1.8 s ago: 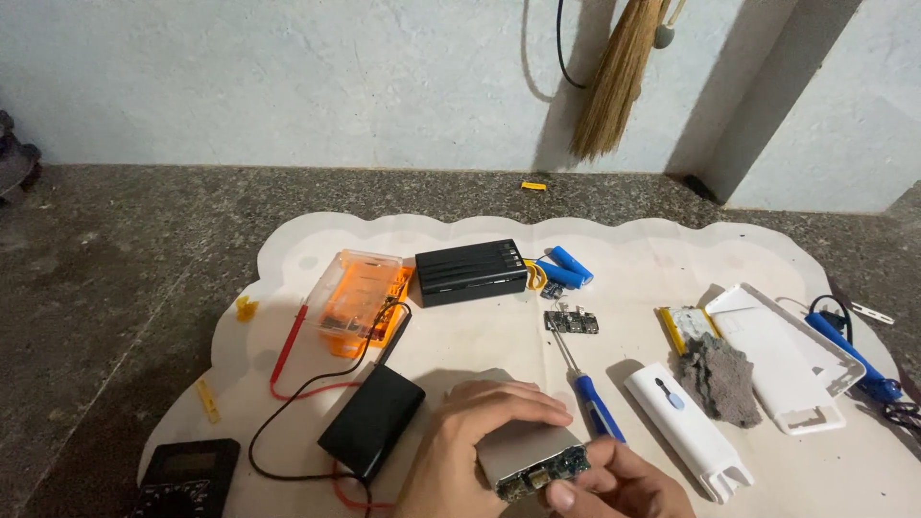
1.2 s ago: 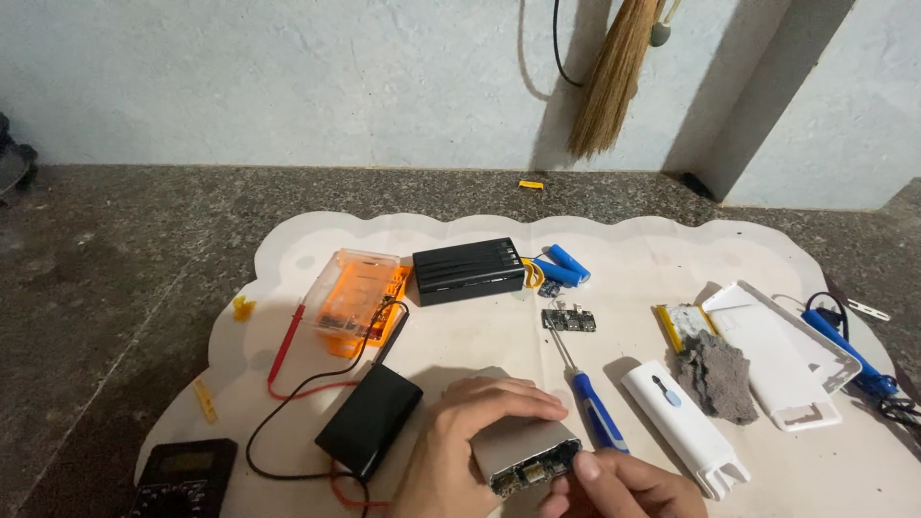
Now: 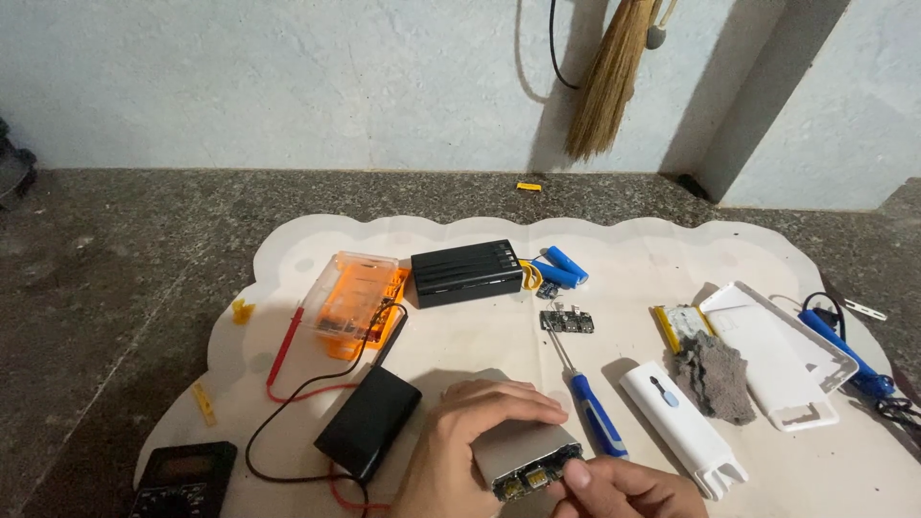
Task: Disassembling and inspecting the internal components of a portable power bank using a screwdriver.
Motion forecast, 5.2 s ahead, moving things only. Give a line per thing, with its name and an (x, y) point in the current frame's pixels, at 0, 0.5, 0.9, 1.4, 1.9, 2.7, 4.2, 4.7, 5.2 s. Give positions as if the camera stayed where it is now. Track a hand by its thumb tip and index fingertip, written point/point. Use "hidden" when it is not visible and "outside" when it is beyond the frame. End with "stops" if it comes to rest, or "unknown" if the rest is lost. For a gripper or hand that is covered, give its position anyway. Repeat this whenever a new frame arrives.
silver power bank casing: (524, 450) (526, 451) (526, 452) (527, 453) (521, 447) (512, 440) (513, 442) (502, 443) (503, 444)
circuit board with USB ports: (537, 476) (539, 476) (540, 478) (542, 479) (537, 477) (527, 470) hidden (595, 507) (579, 503)
left hand: (540, 469)/(554, 422) (545, 470)/(555, 422) (547, 474)/(555, 424) (552, 480)/(556, 425) (533, 467)/(551, 419) (520, 456)/(546, 409) (533, 465)/(547, 410) (526, 468)/(538, 413) (516, 476)/(539, 416)
right hand: (574, 457)/(568, 485) (574, 457)/(573, 484) (574, 458)/(573, 485) (578, 457)/(570, 489) (572, 452)/(569, 483) (568, 471)/(572, 459) unknown

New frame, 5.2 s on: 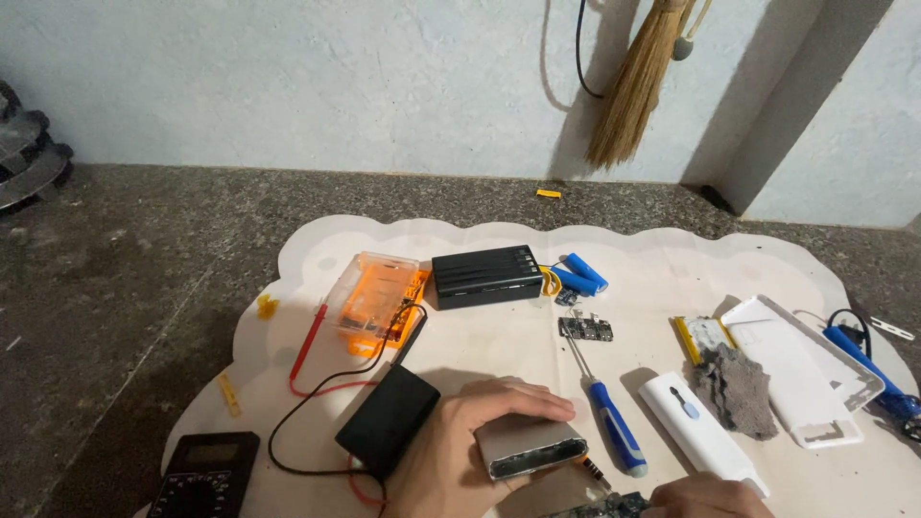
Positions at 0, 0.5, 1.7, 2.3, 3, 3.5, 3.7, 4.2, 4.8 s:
silver power bank casing: (530, 443) (530, 446) (539, 450) (540, 450) (538, 449) (535, 447) (535, 448) (533, 438) (520, 414)
circuit board with USB ports: (594, 511) hidden (555, 490) (552, 485) (549, 478) (544, 476) (549, 477) (544, 458) (521, 426)
left hand: (542, 476)/(567, 418) (548, 476)/(567, 420) (543, 473)/(572, 430) (551, 480)/(573, 428) (556, 481)/(573, 429) (558, 476)/(569, 425) (558, 481)/(567, 427) (567, 513)/(563, 414) (544, 429)/(549, 405)

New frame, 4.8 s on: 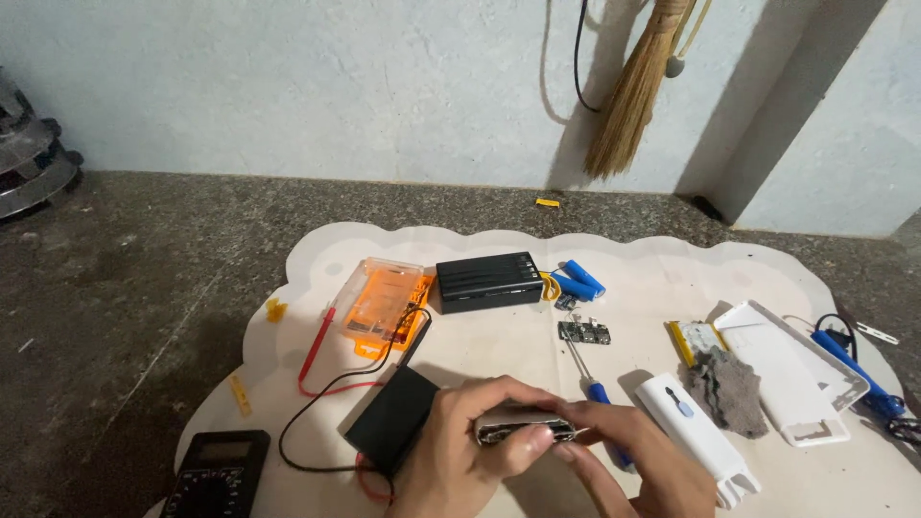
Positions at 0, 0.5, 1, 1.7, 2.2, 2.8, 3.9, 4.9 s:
silver power bank casing: (521, 420) (512, 413) (529, 459) (536, 470) (537, 473) (537, 471) (533, 470) (542, 466)
circuit board with USB ports: (522, 432) (508, 417) (531, 472) (545, 481) (547, 484) (546, 482) (536, 483) (548, 480)
left hand: (546, 433)/(549, 412) (530, 413)/(538, 405) (552, 453)/(543, 439) (543, 426)/(540, 449) (560, 417)/(543, 445) (573, 428)/(538, 447) (542, 445)/(542, 441) (553, 447)/(549, 433)
right hand: (560, 449)/(574, 412) (557, 442)/(573, 409) (578, 443)/(532, 411) (587, 459)/(529, 419) (592, 462)/(531, 427) (587, 456)/(527, 424) (559, 459)/(518, 422) (577, 450)/(534, 418)

